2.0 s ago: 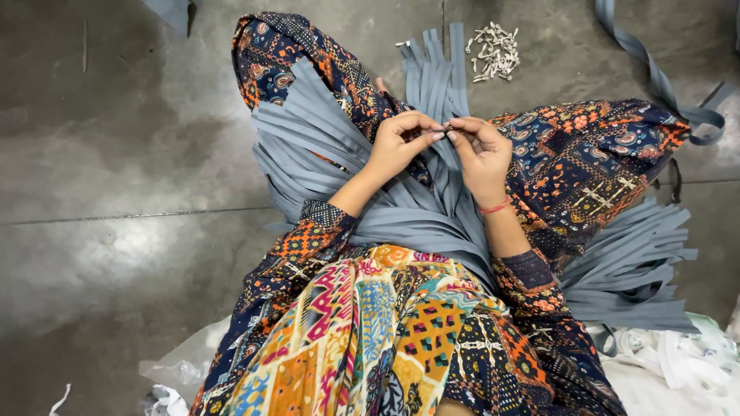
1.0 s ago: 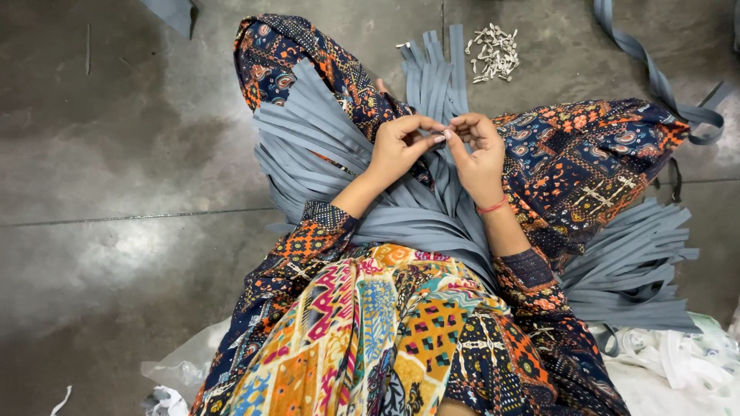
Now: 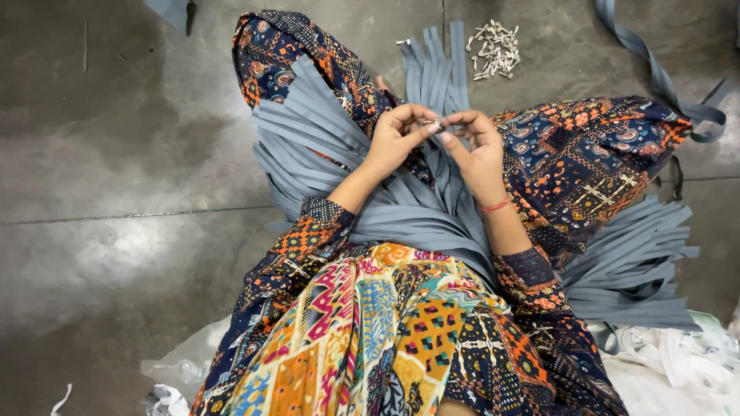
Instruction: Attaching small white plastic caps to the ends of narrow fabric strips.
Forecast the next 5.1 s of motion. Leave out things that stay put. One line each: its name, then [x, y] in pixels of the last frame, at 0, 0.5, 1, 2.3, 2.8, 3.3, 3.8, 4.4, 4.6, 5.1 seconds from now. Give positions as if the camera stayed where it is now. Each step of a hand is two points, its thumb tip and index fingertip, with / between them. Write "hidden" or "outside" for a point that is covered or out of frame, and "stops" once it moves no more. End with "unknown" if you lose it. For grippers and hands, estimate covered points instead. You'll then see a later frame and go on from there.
grey-blue zipper strip: [447, 165] [449, 165] [449, 167] [451, 169] [455, 173] [451, 178] [440, 150] hidden hidden hidden
grey-blue zipper strip: [414, 84] [414, 84] [414, 84] [414, 84] [414, 84] [414, 84] [414, 84] [430, 101] [433, 103] [434, 85]
small silver-white zipper slider: [436, 124] [437, 125] [440, 127] [442, 135] [442, 144] [437, 147] [454, 157] hidden hidden hidden
small silver-white zipper slider: [402, 42] [402, 42] [402, 42] [402, 42] [402, 42] [402, 42] [402, 42] [402, 42] [412, 27] [454, 22]
left hand: [434, 128]/[435, 121] [433, 128]/[436, 118] [436, 131]/[439, 120] [442, 137]/[441, 126] [442, 150]/[450, 131] [436, 144]/[437, 140] [377, 81]/[377, 82] [416, 98]/[407, 65] [417, 95]/[411, 63] [421, 102]/[420, 74]
right hand: [443, 136]/[449, 122] [448, 132]/[448, 129] [444, 136]/[446, 136] [448, 134]/[453, 134] [448, 143]/[463, 135] [438, 151]/[444, 159] [458, 160]/[463, 172] [423, 44]/[428, 33] [414, 41]/[418, 28] [453, 32]/[462, 22]

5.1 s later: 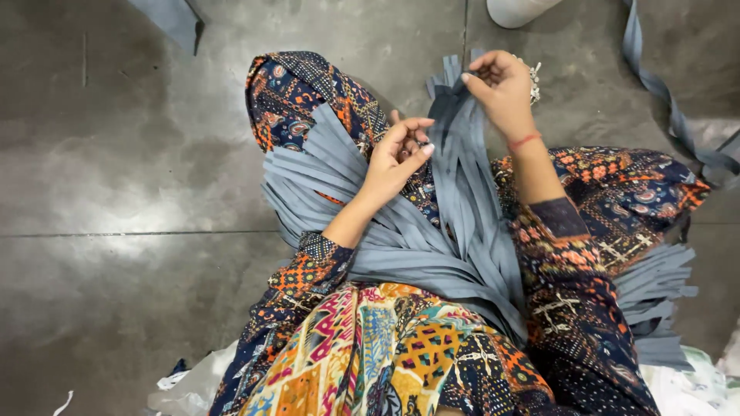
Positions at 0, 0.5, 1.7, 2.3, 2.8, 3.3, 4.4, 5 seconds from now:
grey-blue zipper strip: [443, 129] [458, 144] [449, 192] [441, 199] [439, 194] [435, 187] [442, 170] [449, 181]
small silver-white zipper slider: [467, 76] [498, 124] [453, 177] [444, 187] [461, 189] [453, 196] hidden hidden
left hand: [430, 152]/[430, 123] [457, 190]/[465, 154] [449, 169]/[453, 152] [447, 170]/[445, 174] [436, 153]/[438, 152] [395, 122]/[415, 135] [425, 142]/[431, 140] [447, 166]/[441, 162]
right hand: [464, 77]/[474, 68] [497, 112]/[509, 105] [458, 158]/[466, 150] [450, 175]/[453, 166] [470, 162]/[468, 155] [446, 174]/[459, 173] [435, 179]/[450, 164] [463, 160]/[462, 151]

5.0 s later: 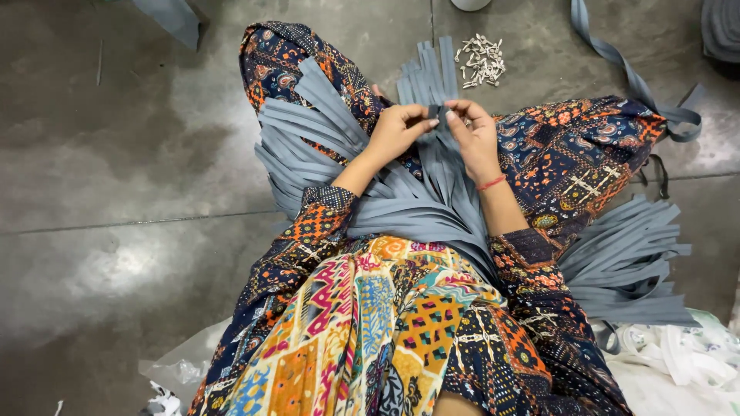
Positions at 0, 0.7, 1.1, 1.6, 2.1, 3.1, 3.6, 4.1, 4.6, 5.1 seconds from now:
grey-blue zipper strip: [437, 136] [435, 136] [437, 156] [440, 152] [439, 150] [437, 154] stops
left hand: [434, 124]/[428, 122] [432, 121]/[436, 111] [442, 147]/[442, 142] [443, 139]/[440, 138] [438, 131]/[436, 130] [440, 138]/[440, 136] [439, 138]/[434, 131] [436, 130]/[437, 125] [440, 133]/[436, 130] [440, 129]/[434, 113]
right hand: [449, 115]/[447, 106] [460, 112]/[464, 96] [444, 125]/[442, 105] [450, 118]/[449, 116] [452, 122]/[449, 113] [448, 140]/[450, 135] [450, 125]/[452, 117] [453, 124]/[458, 112] [451, 125]/[450, 115] [449, 124]/[448, 115]

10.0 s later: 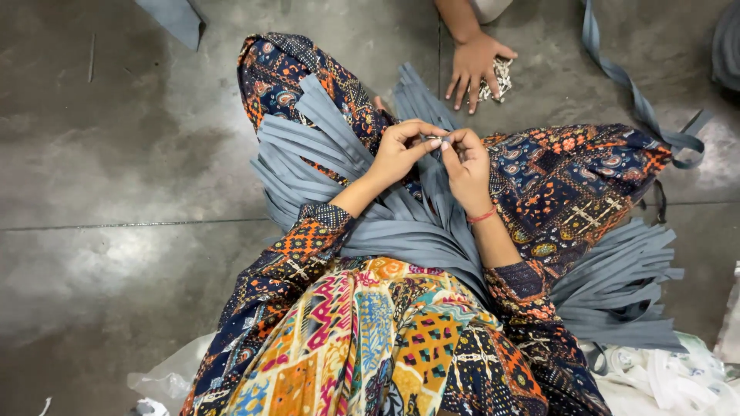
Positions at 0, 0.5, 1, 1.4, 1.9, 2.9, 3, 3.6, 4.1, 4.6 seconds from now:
pile of silver-white zipper sliders: [497, 81] [497, 81] [497, 81] [497, 81] [497, 81] [497, 81] [497, 81] [509, 98] [511, 93] [505, 101]
left hand: [438, 143]/[442, 134] [438, 149]/[443, 141] [438, 150]/[440, 140] [440, 151]/[451, 133] [437, 153]/[436, 149] [387, 93]/[379, 66] [387, 94]/[383, 69] [379, 98]/[385, 83] [400, 106]/[409, 97] [395, 118]/[404, 110]
right hand: [445, 145]/[447, 145] [444, 150]/[445, 150] [446, 150]/[448, 149] [450, 149]/[464, 143] [444, 153]/[442, 164] [484, 127]/[488, 114] [514, 113]/[525, 87] [515, 109]/[531, 86] [500, 134]/[492, 136] [514, 105]/[515, 102]

